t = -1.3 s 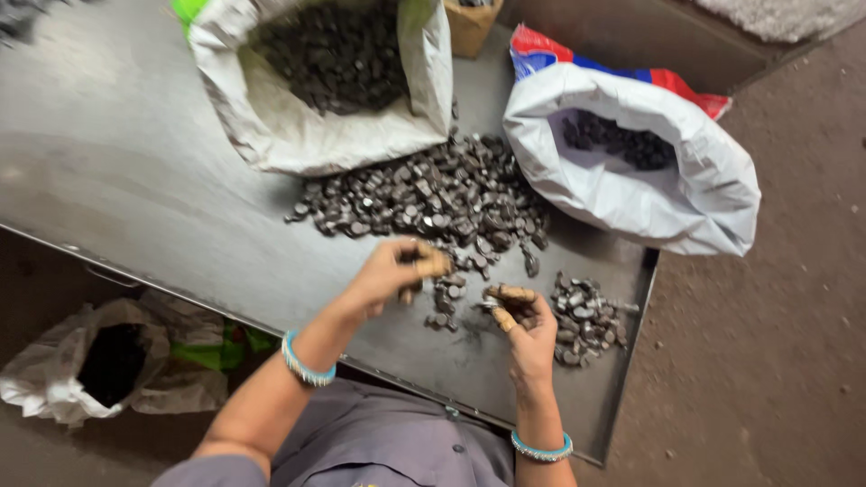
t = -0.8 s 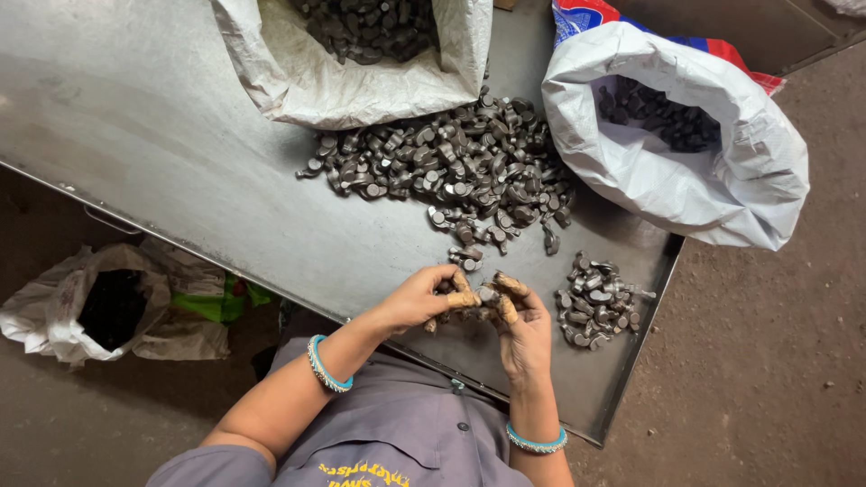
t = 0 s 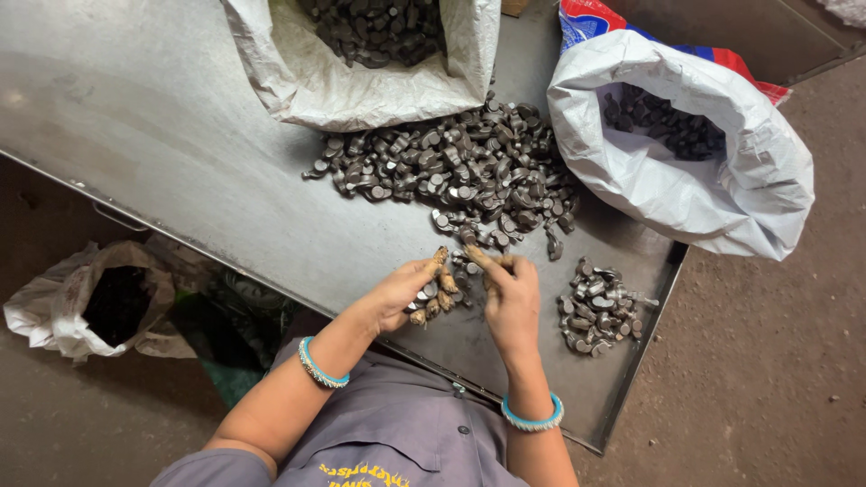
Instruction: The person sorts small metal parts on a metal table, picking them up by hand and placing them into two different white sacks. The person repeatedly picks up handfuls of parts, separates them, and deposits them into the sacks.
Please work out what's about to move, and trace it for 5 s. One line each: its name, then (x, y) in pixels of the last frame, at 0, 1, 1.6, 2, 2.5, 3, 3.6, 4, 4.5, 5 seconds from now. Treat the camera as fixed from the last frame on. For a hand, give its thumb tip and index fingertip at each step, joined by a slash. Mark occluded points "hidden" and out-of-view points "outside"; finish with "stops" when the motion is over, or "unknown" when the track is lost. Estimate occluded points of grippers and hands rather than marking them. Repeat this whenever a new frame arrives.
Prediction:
handful of small metal parts: (428, 294) (445, 297) (445, 315) (430, 290) (435, 296) (431, 290) (439, 261) (447, 284) (461, 299) (462, 313)
few small metal parts: hidden (514, 302) (502, 312) (510, 303) (528, 309) (619, 308) (561, 312) (525, 315) (544, 319) (511, 318)
left hand: (449, 253)/(460, 272) (454, 300)/(469, 268) (466, 269)/(485, 289) (447, 250)/(463, 262) (451, 254)/(473, 276) (441, 247)/(468, 271) (459, 270)/(461, 225) (452, 295)/(463, 256) (469, 318)/(474, 277) (470, 272)/(491, 289)
right hand: (489, 284)/(477, 258) (514, 319)/(539, 289) (499, 298)/(499, 283) (492, 301)/(504, 284) (538, 303)/(529, 285) (607, 303)/(620, 291) (474, 303)/(478, 274) (531, 312)/(538, 296) (553, 313)/(546, 301) (506, 305)/(505, 289)

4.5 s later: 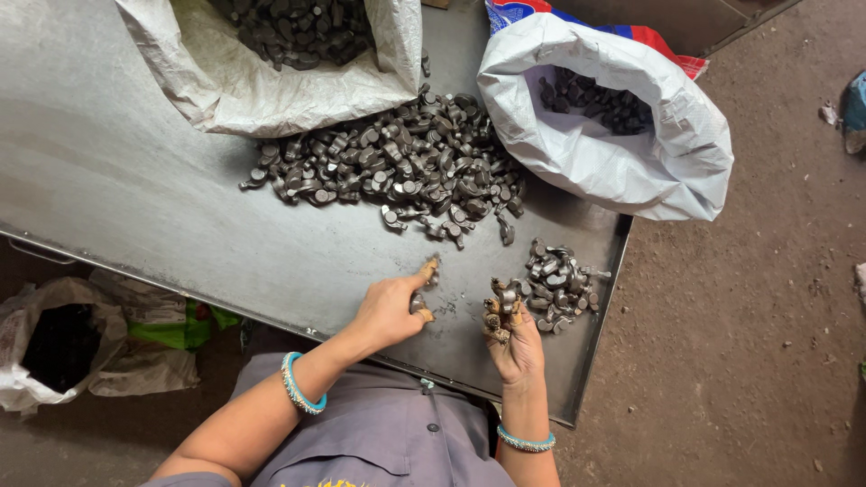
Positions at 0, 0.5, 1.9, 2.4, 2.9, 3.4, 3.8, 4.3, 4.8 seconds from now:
handful of small metal parts: (421, 295) (421, 308) (403, 308) (389, 292) (389, 300) (402, 311) (402, 299) hidden hidden
few small metal parts: (505, 304) (473, 308) (485, 299) (437, 322) (475, 305) (470, 309) (459, 305) (460, 268) (438, 250)
left hand: (430, 313)/(432, 271) (424, 266)/(448, 280) (410, 262)/(437, 281) (389, 249)/(423, 255) (393, 257)/(425, 265) (410, 270)/(437, 277) (411, 258)/(432, 255) (372, 100)/(354, 55) (385, 222)/(383, 153)
right hand: (512, 297)/(505, 286) (466, 295)/(464, 279) (492, 292)/(485, 277) (434, 329)/(441, 309) (485, 301)/(478, 283) (480, 299)/(468, 281) (452, 296)/(452, 277) (441, 268)/(443, 247) (427, 261)/(435, 240)

